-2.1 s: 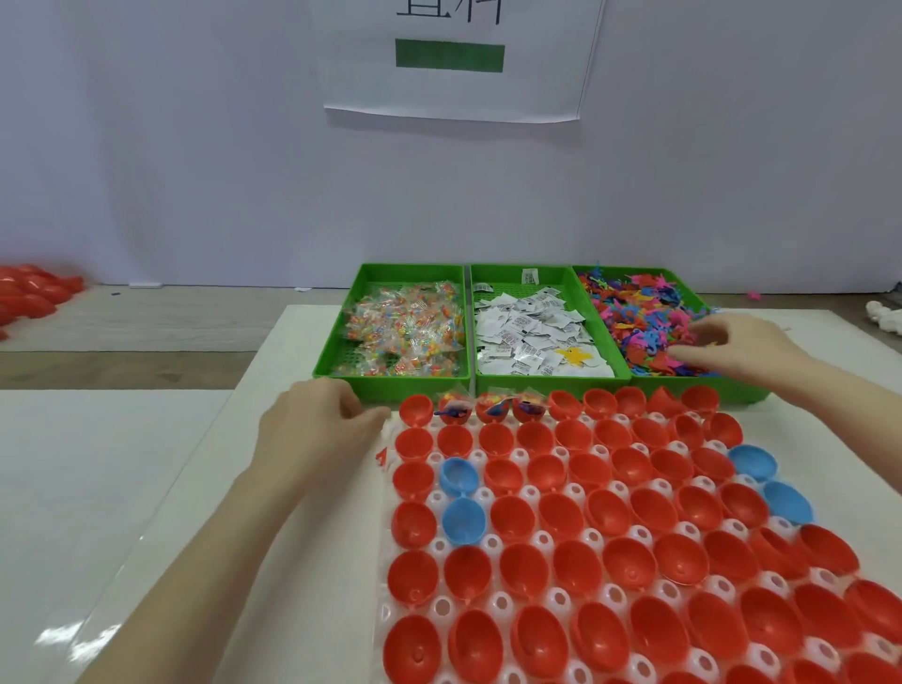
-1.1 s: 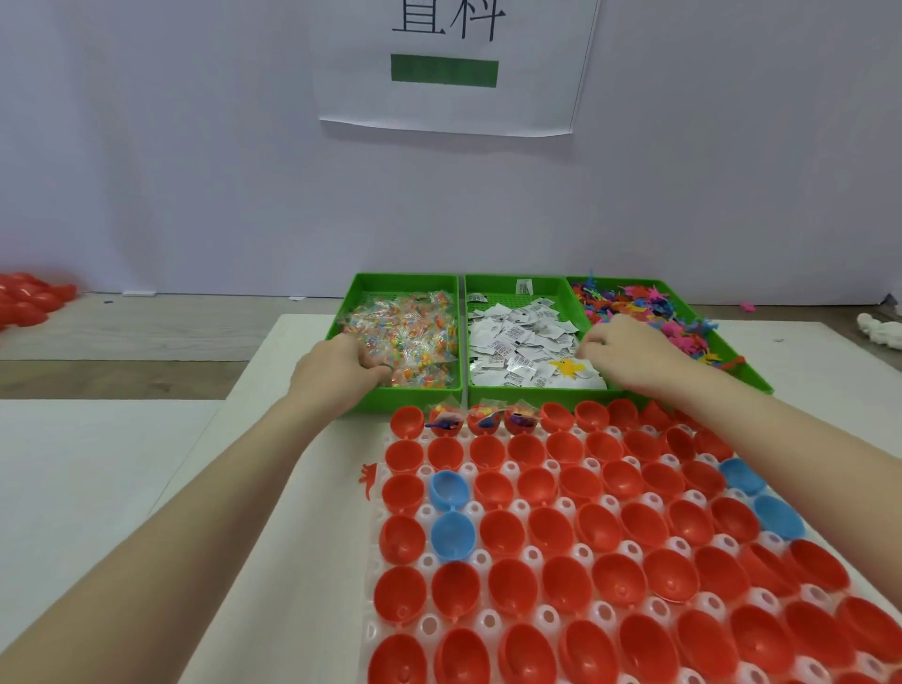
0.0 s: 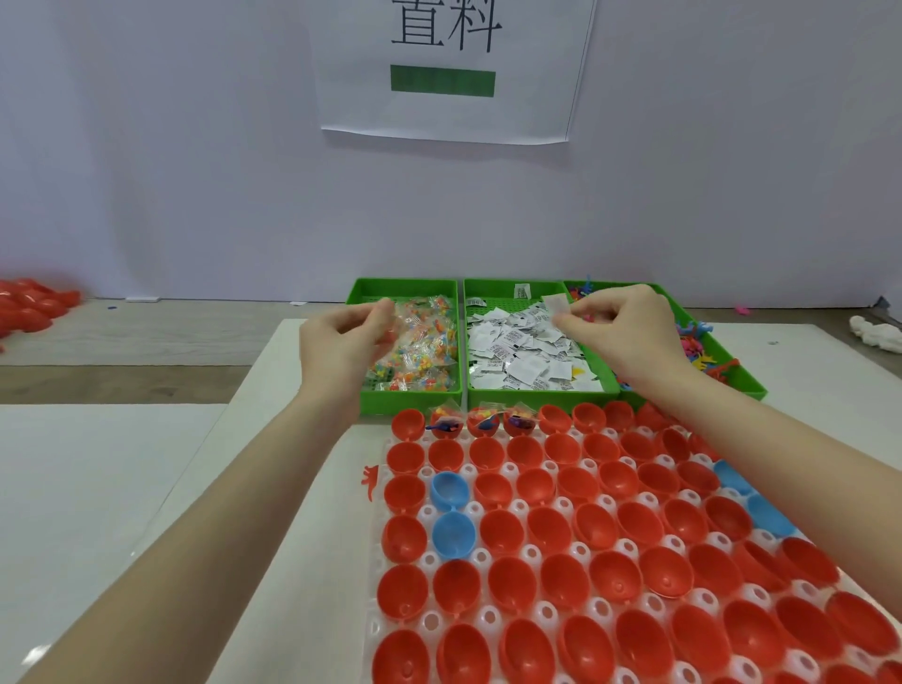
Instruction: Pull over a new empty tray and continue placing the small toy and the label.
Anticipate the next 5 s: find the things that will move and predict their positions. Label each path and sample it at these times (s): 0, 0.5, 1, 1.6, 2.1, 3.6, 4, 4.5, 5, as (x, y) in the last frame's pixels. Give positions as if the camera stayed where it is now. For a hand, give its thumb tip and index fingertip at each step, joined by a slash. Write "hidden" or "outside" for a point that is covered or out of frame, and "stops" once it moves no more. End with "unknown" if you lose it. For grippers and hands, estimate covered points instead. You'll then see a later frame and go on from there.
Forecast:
small red plastic toy: hidden hidden hidden hidden (580, 343) (557, 392) hidden hidden hidden
white paper label: (557, 306) (555, 318) (510, 341) (545, 377) (564, 377) (568, 377) hidden hidden hidden
left hand: (387, 300)/(393, 312) (366, 313)/(378, 330) (503, 314)/(519, 329) (545, 373)/(544, 363) (566, 378)/(570, 363) (568, 408)/(545, 367) (572, 417)/(542, 370) (571, 413)/(553, 383) (579, 400)/(546, 383)
right hand: (547, 296)/(554, 320) (549, 320)/(567, 344) (504, 337)/(506, 364) (581, 329)/(553, 286) (593, 328)/(563, 313) (564, 390)/(550, 359) (554, 418)/(534, 379) (557, 407)/(526, 367) (562, 386)/(548, 353)

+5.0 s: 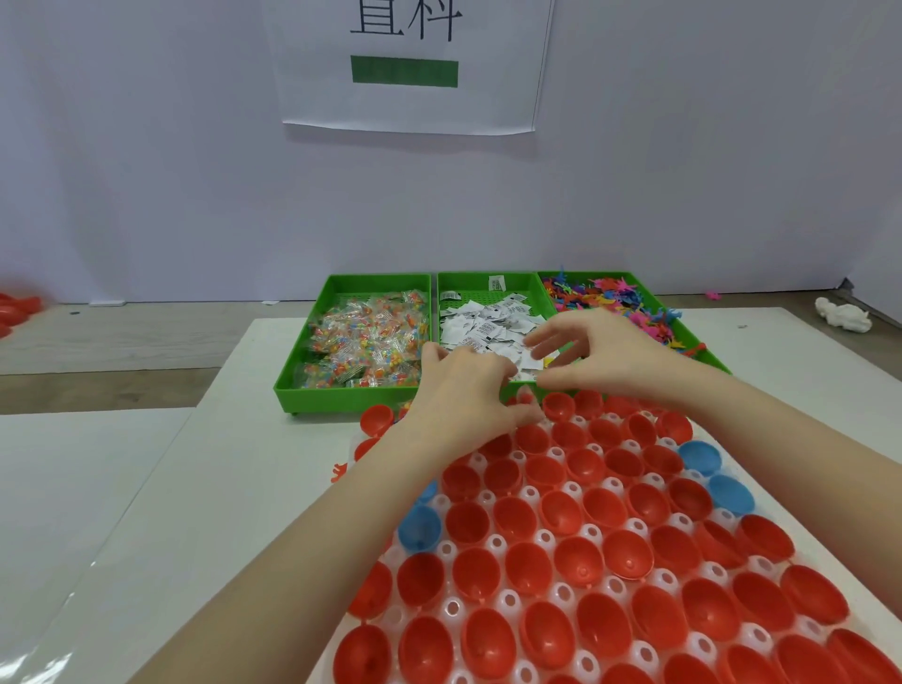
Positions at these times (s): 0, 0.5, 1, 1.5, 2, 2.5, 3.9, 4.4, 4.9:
small blue plastic toy: hidden hidden hidden hidden (670, 318) hidden (558, 327) (528, 342) (531, 368)
white paper label: hidden hidden hidden hidden hidden hidden (498, 322) (510, 351) (521, 371)
left hand: (547, 389)/(516, 374) (390, 363)/(365, 376) (360, 323)/(355, 319) (371, 336)/(344, 329) (335, 326)/(352, 315) (402, 331)/(406, 325) (488, 329)/(509, 333) (500, 345)/(491, 320) (516, 370)/(495, 346)
right hand: (530, 376)/(516, 343) (643, 367)/(650, 365) (620, 363)/(630, 374) (660, 376)/(651, 364) (672, 298)/(657, 299) (491, 366)/(517, 363) (490, 323)/(500, 320) (518, 342)/(506, 332) (513, 368)/(492, 338)

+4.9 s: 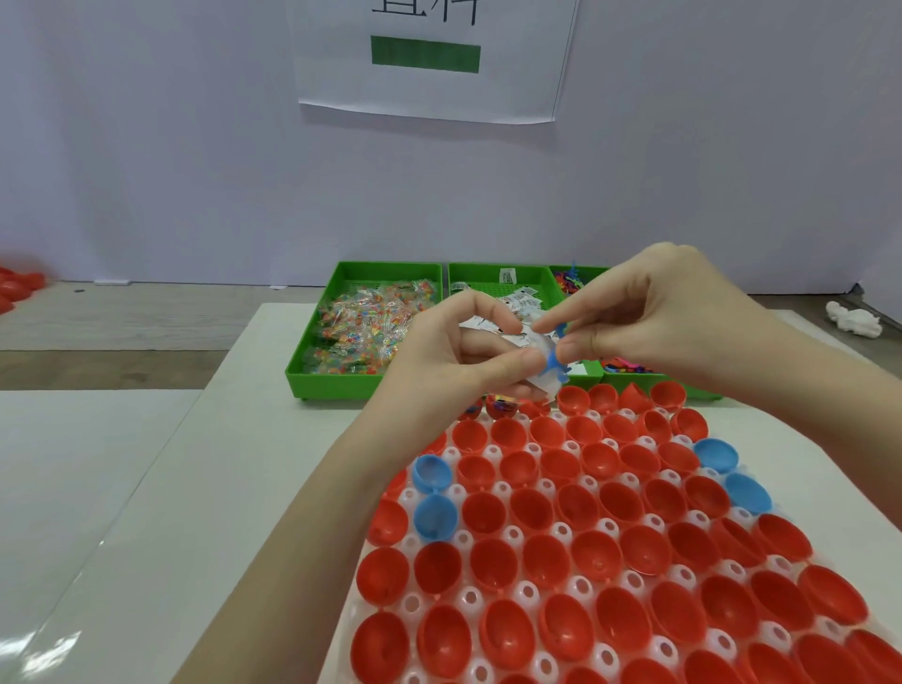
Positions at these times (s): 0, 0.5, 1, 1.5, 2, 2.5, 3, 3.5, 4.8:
small blue plastic toy: (554, 360) (575, 345) (583, 378) (584, 382) (580, 394) (589, 404) stops
white paper label: (541, 362) (563, 358) (569, 387) (571, 389) stops
left hand: (542, 360)/(522, 335) (556, 368)/(531, 342) (590, 393)/(556, 363) (588, 400)/(556, 382) (583, 397)/(554, 384) (442, 284)/(443, 298) (378, 337)/(365, 355) (380, 336)/(375, 346) (551, 292)/(576, 283)
right hand: (539, 358)/(521, 326) (560, 347)/(555, 350) (571, 382)/(566, 380) (571, 399)/(573, 387) (574, 400)/(558, 387) (640, 340)/(648, 328) (659, 329)/(663, 339) (638, 303)/(643, 324) (534, 281)/(550, 276)

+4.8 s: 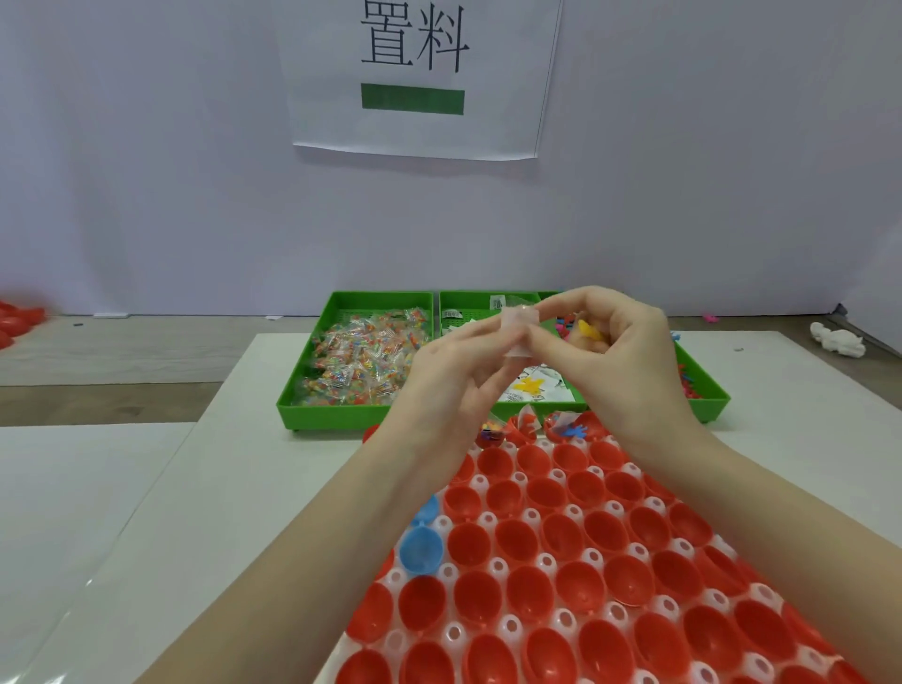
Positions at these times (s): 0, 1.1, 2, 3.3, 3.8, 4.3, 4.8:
small yellow plastic toy: (588, 330) (579, 393) (623, 314) (593, 401) (595, 409) (597, 418) (597, 418)
white paper label: (519, 327) (575, 402) (616, 316) (604, 406) (600, 413) (596, 419) (592, 426)
left hand: (527, 328)/(551, 319) (578, 389)/(594, 385) (644, 344)/(631, 310) (615, 418)/(580, 396) (622, 423)/(573, 415) (622, 422)/(582, 408) (378, 376)/(349, 379)
right hand: (512, 317)/(526, 313) (581, 401)/(570, 303) (632, 323)/(615, 313) (598, 383)/(593, 390) (590, 402)/(575, 397) (602, 382)/(596, 368) (651, 386)/(658, 395)

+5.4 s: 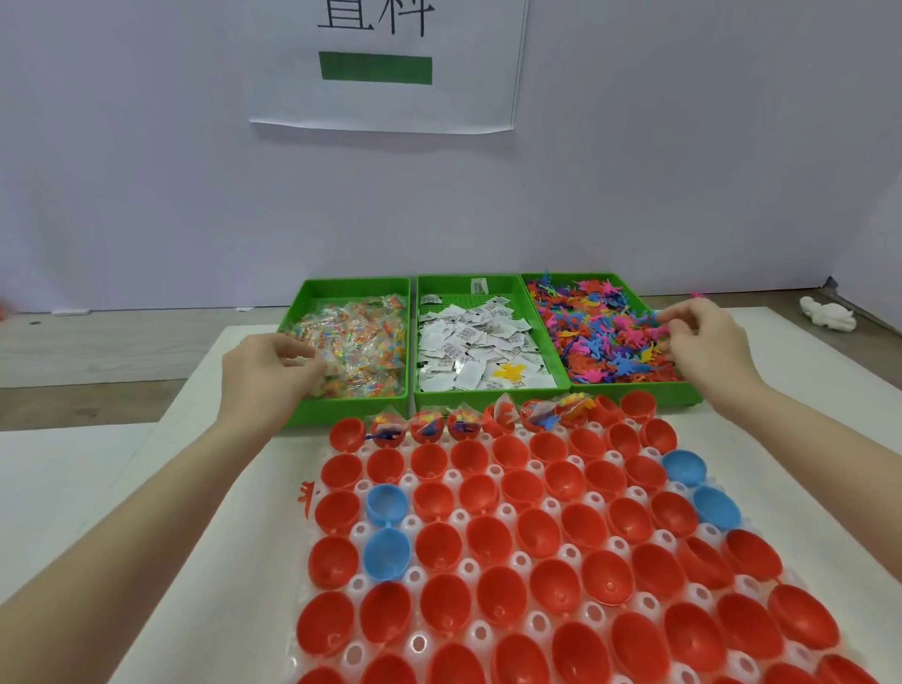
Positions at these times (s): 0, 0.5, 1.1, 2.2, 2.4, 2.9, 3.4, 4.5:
small pink plastic toy: (696, 298) hidden hidden (543, 312) (509, 313) (510, 337) (526, 361) (615, 392)
white paper label: hidden hidden (482, 340) (464, 337) (473, 343) (495, 360) (505, 368) (609, 399)
clear packet of colorful candy: (324, 362) (294, 346) (397, 354) hidden hidden hidden hidden hidden
left hand: (326, 354)/(315, 348) (262, 318)/(274, 322) (390, 350)/(405, 350) (469, 348)/(479, 332) (475, 352)/(462, 313) (498, 360)/(508, 330) (524, 376)/(544, 344) (621, 400)/(579, 387)
right hand: (677, 319)/(651, 319) (513, 345)/(527, 364) (474, 339)/(495, 345) (514, 268)/(471, 285) (506, 314)/(501, 249) (509, 350)/(505, 250) (514, 384)/(521, 245) (621, 382)/(609, 386)

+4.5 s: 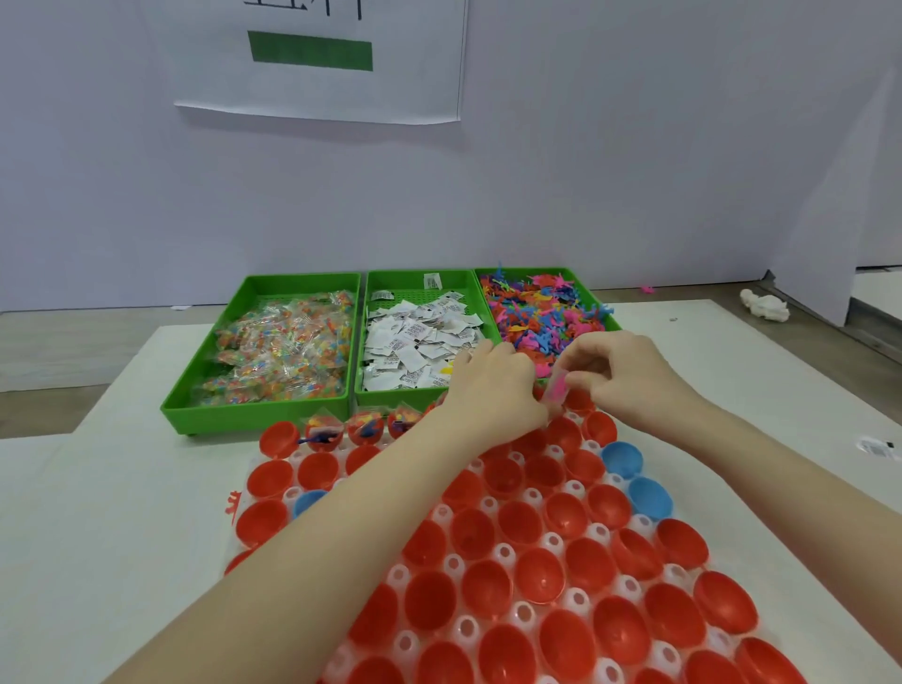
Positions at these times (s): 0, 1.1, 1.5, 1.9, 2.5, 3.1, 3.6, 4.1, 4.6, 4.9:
clear packet of colorful candy: hidden hidden hidden hidden hidden hidden (242, 349) (358, 343) hidden hidden
white paper label: hidden hidden hidden hidden hidden hidden (460, 325) (413, 290) (458, 347) (499, 341)
left hand: (565, 394)/(526, 382) (401, 238)/(408, 246) (283, 369)/(250, 355) (229, 337)/(236, 349) (229, 351)/(233, 360) (212, 349)/(237, 308) (226, 381)/(247, 352) (344, 372)/(337, 335) (459, 338)/(499, 344) (487, 334)/(517, 353)
right hand: (565, 376)/(552, 381) (552, 330)/(551, 319) (517, 362)/(531, 336) (552, 359)/(536, 344) (453, 341)/(479, 333) (471, 373)/(497, 366) (450, 314)/(465, 326) (409, 281)/(409, 286) (460, 332)/(460, 324) (592, 302)/(527, 285)

